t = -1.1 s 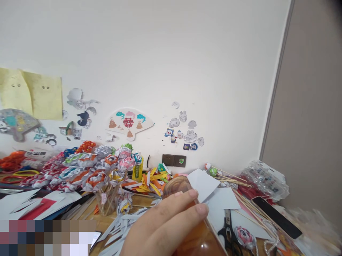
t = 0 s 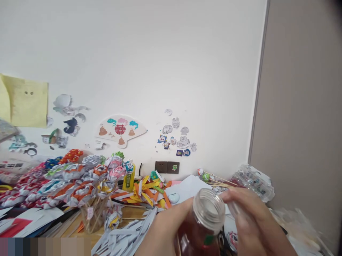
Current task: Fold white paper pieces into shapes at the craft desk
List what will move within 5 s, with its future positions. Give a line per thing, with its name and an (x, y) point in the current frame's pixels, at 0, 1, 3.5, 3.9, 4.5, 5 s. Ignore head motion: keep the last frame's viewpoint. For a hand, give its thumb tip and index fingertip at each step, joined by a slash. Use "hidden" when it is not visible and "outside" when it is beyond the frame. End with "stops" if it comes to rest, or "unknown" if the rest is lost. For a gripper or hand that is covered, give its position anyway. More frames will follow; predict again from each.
plastic tea bottle: (200, 236) (211, 241) (190, 249) (194, 239) (150, 206) (136, 195)
translucent white bottle cap: (234, 210) (223, 212) (197, 195) (203, 197) (152, 181) (136, 176)
left hand: outside/(214, 210) outside/(218, 229) (181, 233)/(209, 225) (205, 245)/(205, 218) unknown
right hand: (239, 213)/(228, 197) (226, 202)/(222, 217) (198, 192)/(192, 181) (196, 193)/(193, 189) (191, 185)/(191, 177) (203, 183)/(201, 179)

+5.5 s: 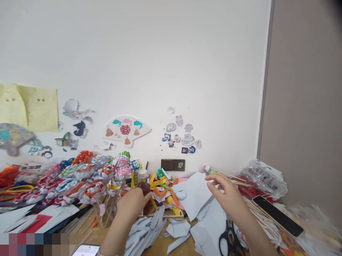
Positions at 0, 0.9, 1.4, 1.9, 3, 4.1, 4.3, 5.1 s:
small white paper piece: (178, 229) (179, 241) (180, 251) outside outside outside (179, 255) (179, 253)
left hand: (154, 192)/(145, 199) (169, 254)/(177, 247) (169, 255)/(176, 244) outside/(177, 239) outside (176, 248)/(177, 250) (175, 246)/(176, 247) outside/(178, 251)
right hand: (209, 184)/(206, 181) (190, 232)/(183, 231) outside/(182, 243) (188, 250)/outside outside outside/(188, 249) outside (189, 254)/outside

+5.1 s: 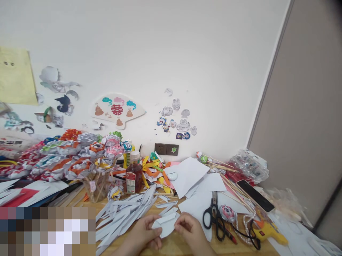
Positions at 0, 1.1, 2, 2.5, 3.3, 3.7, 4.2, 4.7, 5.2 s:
left hand: (166, 228)/(165, 222) (170, 232)/(167, 232) (172, 233)/(167, 238) (172, 240)/(169, 238) (170, 236)/(168, 236) (168, 237)/(167, 237) (171, 240)/(169, 238) (173, 235)/(169, 238) (171, 232)/(169, 238)
right hand: (175, 225)/(175, 228) (175, 223)/(176, 226) (172, 228)/(176, 214) (171, 231)/(175, 213) (172, 229)/(176, 213) (172, 228)/(176, 217) (170, 228)/(175, 219) (170, 227)/(175, 220) (171, 226)/(176, 219)

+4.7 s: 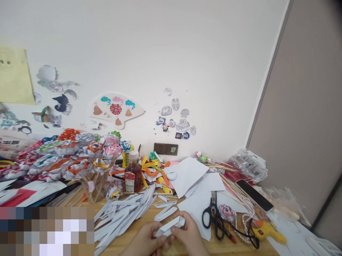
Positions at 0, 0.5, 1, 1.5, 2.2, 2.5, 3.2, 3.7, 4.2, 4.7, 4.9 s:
left hand: (172, 235)/(168, 237) (170, 232)/(168, 238) (169, 236)/(167, 238) (173, 235)/(169, 238) (173, 234)/(168, 238) (172, 235)/(166, 240) (169, 229)/(165, 238) (167, 225)/(166, 240) (170, 232)/(170, 241) unknown
right hand: (170, 227)/(175, 220) (170, 226)/(176, 219) (170, 227)/(175, 220) (171, 225)/(175, 220) (168, 229)/(173, 221) (168, 229)/(171, 222) (172, 224)/(170, 221) (174, 222)/(171, 220) (170, 224)/(169, 222) (170, 225)/(172, 227) (171, 224)/(174, 228)

